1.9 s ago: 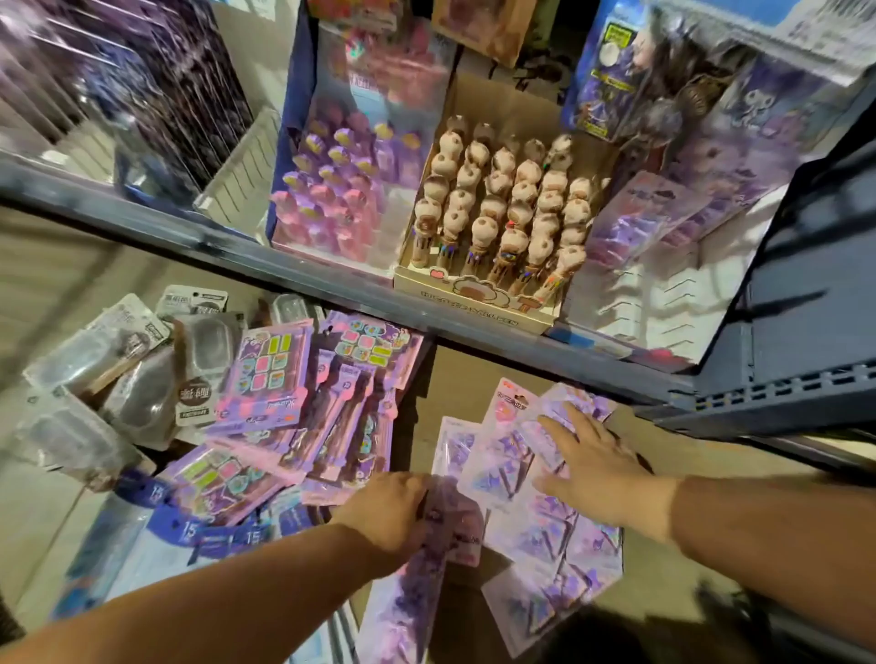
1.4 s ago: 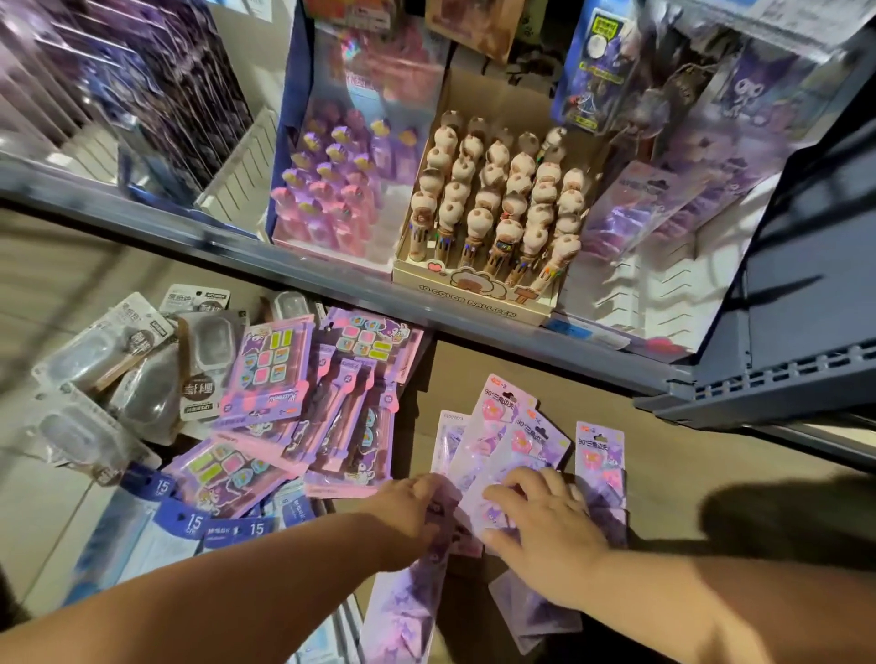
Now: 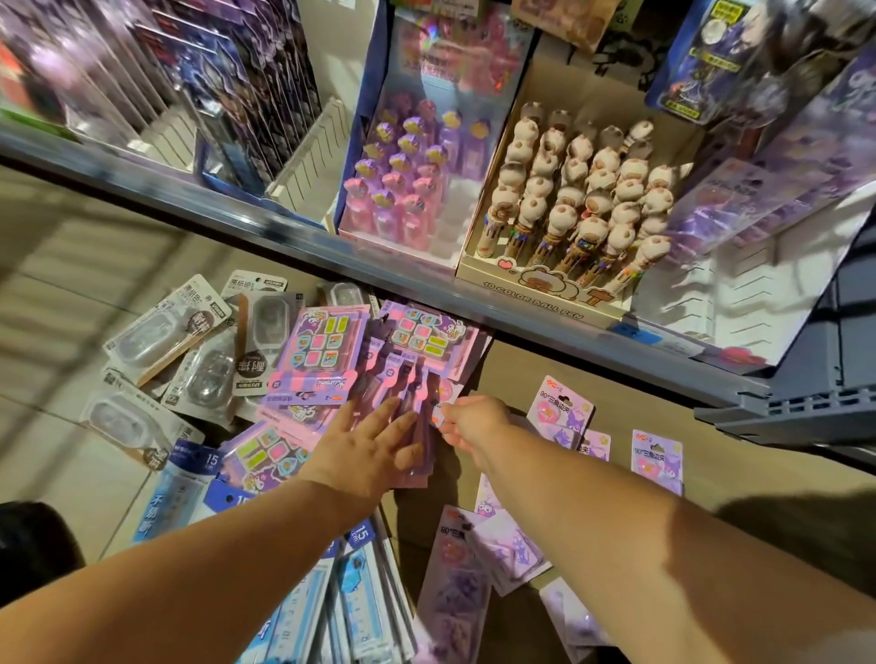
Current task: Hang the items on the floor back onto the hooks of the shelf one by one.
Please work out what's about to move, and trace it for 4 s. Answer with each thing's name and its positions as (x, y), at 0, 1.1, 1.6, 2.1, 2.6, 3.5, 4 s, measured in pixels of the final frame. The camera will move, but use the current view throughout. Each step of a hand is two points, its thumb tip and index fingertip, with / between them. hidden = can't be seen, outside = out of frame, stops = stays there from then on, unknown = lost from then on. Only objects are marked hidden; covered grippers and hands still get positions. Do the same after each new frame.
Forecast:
purple triangle clip pack: hidden (445, 502) (442, 503) (444, 466) (401, 464) hidden hidden
purple triangle clip pack: (504, 534) (504, 534) (542, 530) (483, 520) (438, 491) (391, 455) hidden
purple triangle clip pack: (557, 415) (557, 415) (557, 415) (554, 428) (552, 440) (463, 450) (393, 464)
left hand: (389, 470)/(428, 431) (449, 515)/(456, 494) (445, 497)/(452, 485) (486, 506)/(485, 477) (446, 514)/(439, 481) (416, 441)/(412, 435) (407, 511)/(399, 451)
right hand: (442, 410)/(442, 411) (511, 502)/(524, 508) (550, 504)/(565, 473) (482, 457)/(501, 446) (518, 446)/(585, 420) (424, 483)/(473, 406) (440, 429)/(422, 421)

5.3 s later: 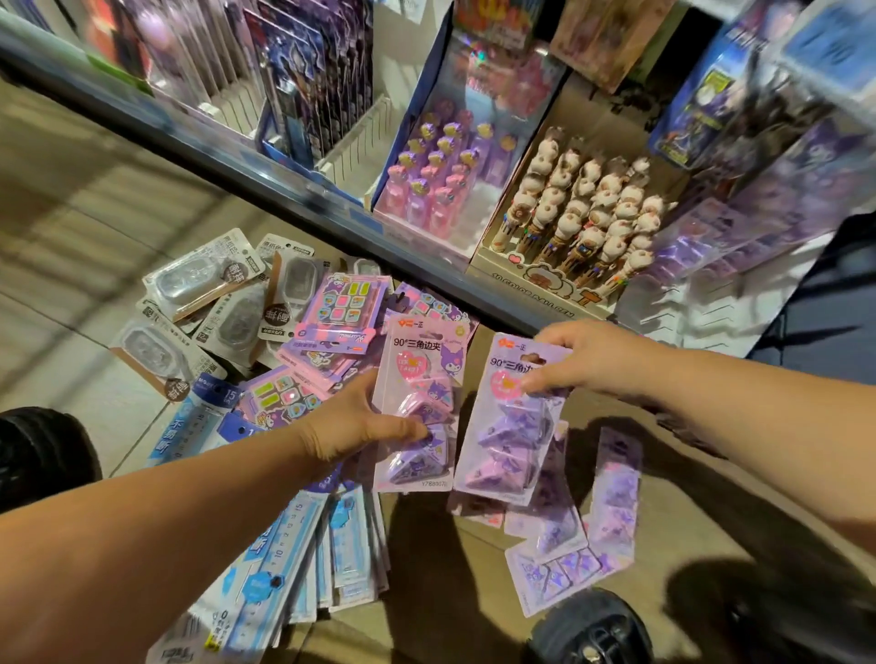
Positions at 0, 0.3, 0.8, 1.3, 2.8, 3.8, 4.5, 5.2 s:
purple triangle clip pack: hidden hidden hidden hidden hidden (612, 318) (623, 316) (630, 309)
purple triangle clip pack: (419, 404) (516, 365) (636, 291) (666, 259) (661, 266) (675, 319) (795, 245) (735, 246)
purple triangle clip pack: (511, 418) (652, 407) (846, 326) (861, 224) (851, 235) outside outside hidden
left hand: (420, 439)/(421, 395) (529, 415)/(516, 353) (659, 332)/(635, 293) (692, 290)/(656, 265) (684, 296)/(650, 272) (677, 272)/(640, 303) (648, 264)/(619, 272) (661, 257)/(624, 264)
right hand: (518, 388)/(522, 375) (614, 342)/(624, 333) (802, 274)/(798, 268) (806, 211)/(799, 232) (798, 191)/(798, 218) (710, 235)/(713, 238) (843, 203)/(838, 192) (767, 224)/(760, 211)

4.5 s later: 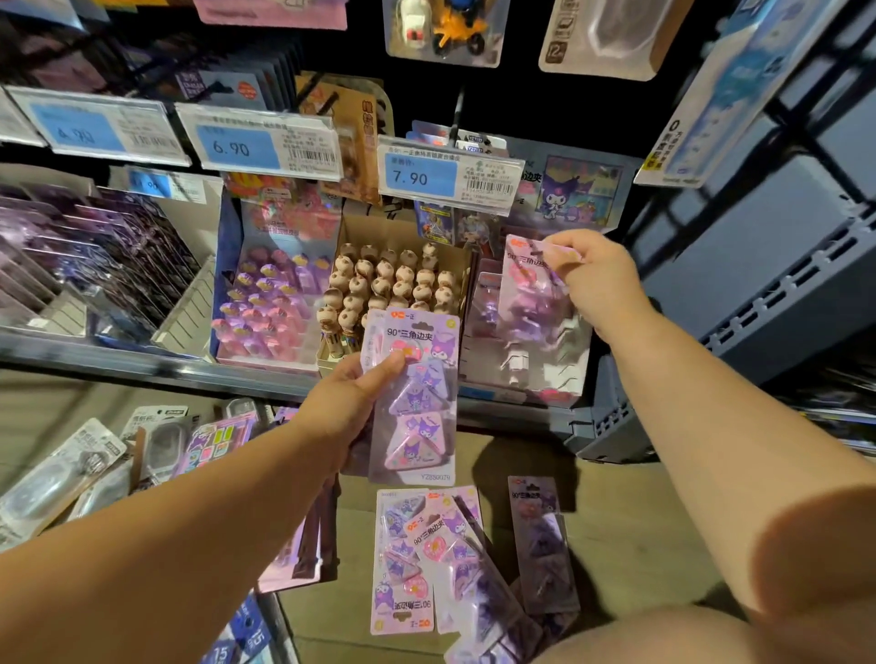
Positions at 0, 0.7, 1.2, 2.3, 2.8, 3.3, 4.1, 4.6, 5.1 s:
purple triangle clip pack: hidden hidden hidden hidden (400, 393) (394, 393) (397, 392) (407, 389) (420, 379)
purple triangle clip pack: (415, 397) (408, 392) (410, 394) (445, 393) (507, 303) (502, 316) (498, 319) (499, 320) (504, 307)
purple triangle clip pack: (531, 290) (497, 302) (499, 309) (508, 282) stops
left hand: (409, 350)/(404, 359) (404, 347)/(397, 354) (408, 347)/(399, 351) (422, 356)/(427, 365) (413, 356)/(410, 362) (411, 358)/(408, 363) (414, 361)/(409, 365) (419, 351)/(419, 357) (430, 352)/(414, 331)
right hand: (548, 249)/(536, 245) (514, 277)/(500, 271) (519, 287)/(508, 283) (453, 326)/(455, 323) (530, 264)/(520, 262) (520, 289)/(511, 284) (511, 296)/(508, 293) (522, 281)/(520, 285) (454, 409)/(451, 395)

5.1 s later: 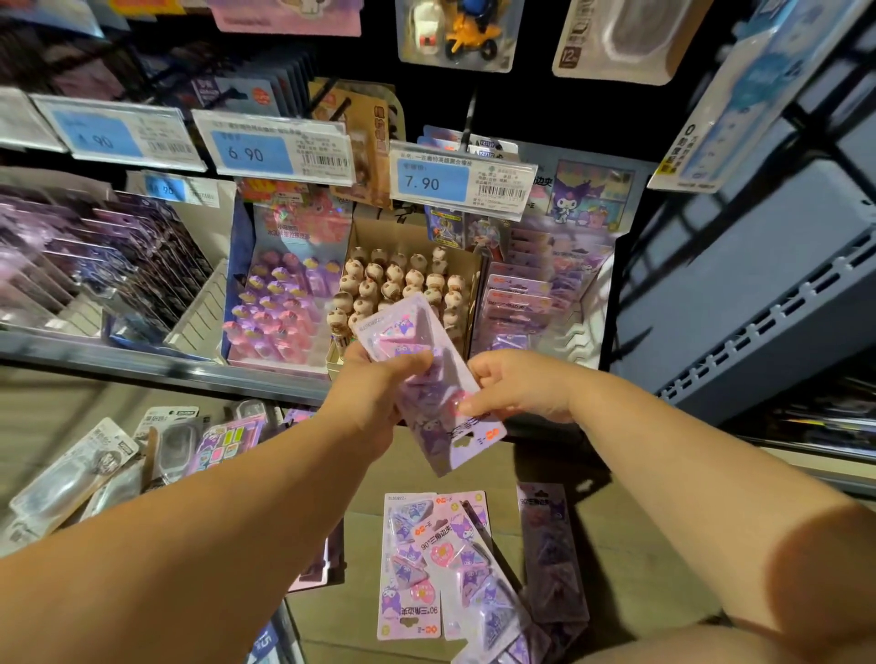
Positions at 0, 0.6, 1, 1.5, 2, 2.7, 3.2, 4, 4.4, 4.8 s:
purple triangle clip pack: (428, 383) (492, 320) (532, 311) (509, 330) stops
left hand: (439, 356)/(423, 335) (442, 352)/(430, 355) (405, 342)/(404, 304) (403, 365)/(411, 304) (407, 370)/(411, 302) (407, 374)/(410, 305) stops
right hand: (463, 414)/(459, 399) (531, 287)/(532, 279) (551, 277)/(542, 262) (508, 299)/(509, 309) (513, 314)/(505, 309) (516, 309)/(509, 300) (517, 309)/(518, 312) (522, 313)/(516, 307) (517, 310)/(514, 307) (519, 306)/(516, 304)

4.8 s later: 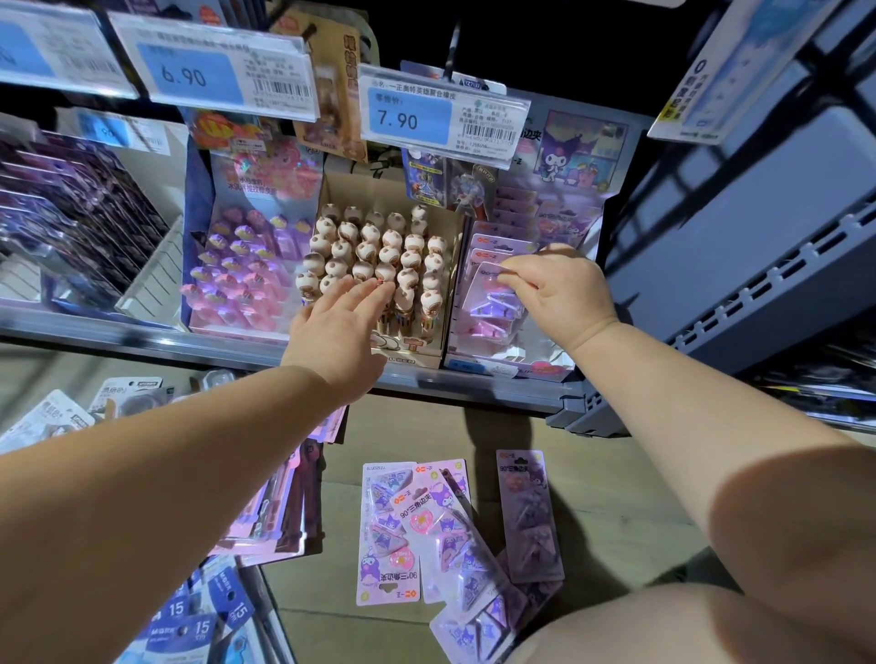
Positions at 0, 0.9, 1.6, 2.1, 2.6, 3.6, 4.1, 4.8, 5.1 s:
purple triangle clip pack: (495, 297) (491, 297) (493, 305) (494, 327) (493, 321) stops
purple triangle clip pack: (453, 549) (453, 549) (453, 549) (453, 549) (453, 549) (445, 541) (423, 523) (438, 525) (449, 522)
purple triangle clip pack: (387, 534) (387, 534) (387, 534) (387, 534) (387, 534) (387, 534) (376, 518) (351, 530) (338, 522)
left hand: (381, 344)/(387, 270) (383, 346)/(387, 269) (384, 346)/(389, 268) (386, 347)/(389, 269) (385, 346)/(388, 267) (390, 570)/(364, 518) (400, 519)/(379, 499) (375, 516)/(348, 510) (372, 502)/(340, 503)
right hand: (503, 269)/(500, 268) (505, 267)/(502, 271) (501, 276)/(498, 275) (493, 299)/(493, 302) (484, 285)/(516, 285) (433, 551)/(470, 498) (423, 522)/(437, 503) (424, 541)/(470, 497) (434, 533)/(471, 499)

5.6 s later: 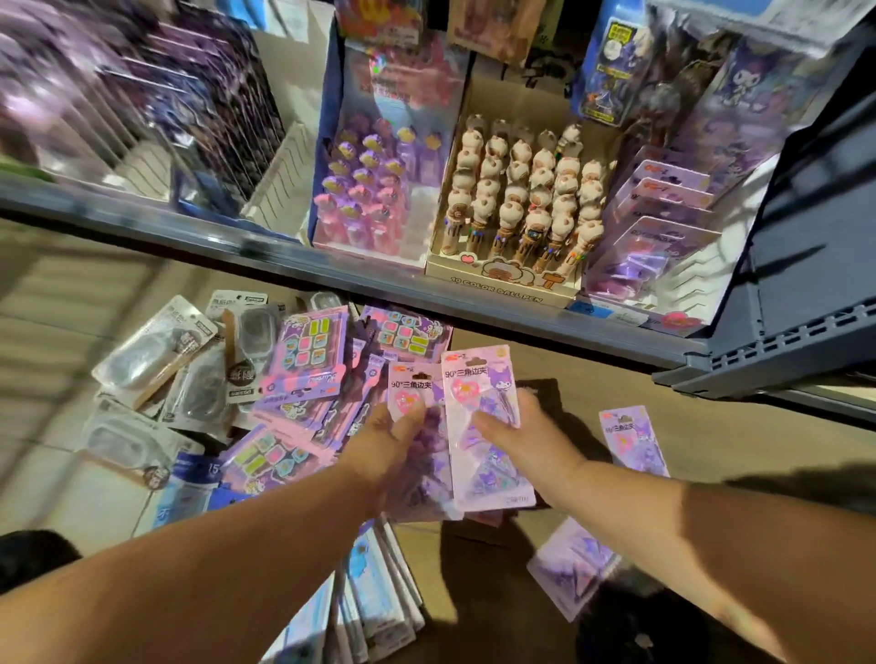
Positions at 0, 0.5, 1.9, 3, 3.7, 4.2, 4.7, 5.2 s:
purple triangle clip pack: (487, 427) (387, 431) (511, 340) (734, 204) (783, 188) (778, 184) (792, 180) (762, 191)
purple triangle clip pack: (416, 438) (351, 391) hidden (609, 163) (652, 142) (648, 138) (656, 135) (639, 140)
purple triangle clip pack: (599, 412) (599, 412) (667, 346) (789, 150) (744, 162) (734, 162) (733, 168) (720, 185)
left hand: (424, 399)/(428, 413) (411, 427)/(414, 409) (540, 358)/(510, 319) (669, 232)/(652, 215) (697, 218)/(685, 203) (729, 214)/(666, 196) (720, 214)/(692, 202) (709, 221)/(658, 200)
right hand: (466, 416)/(481, 394) (427, 395)/(424, 400) (689, 320)/(758, 315) outside/(865, 100) (807, 126)/(787, 112) (801, 127)/(778, 118) (808, 135)/(779, 123) (793, 135)/(784, 127)

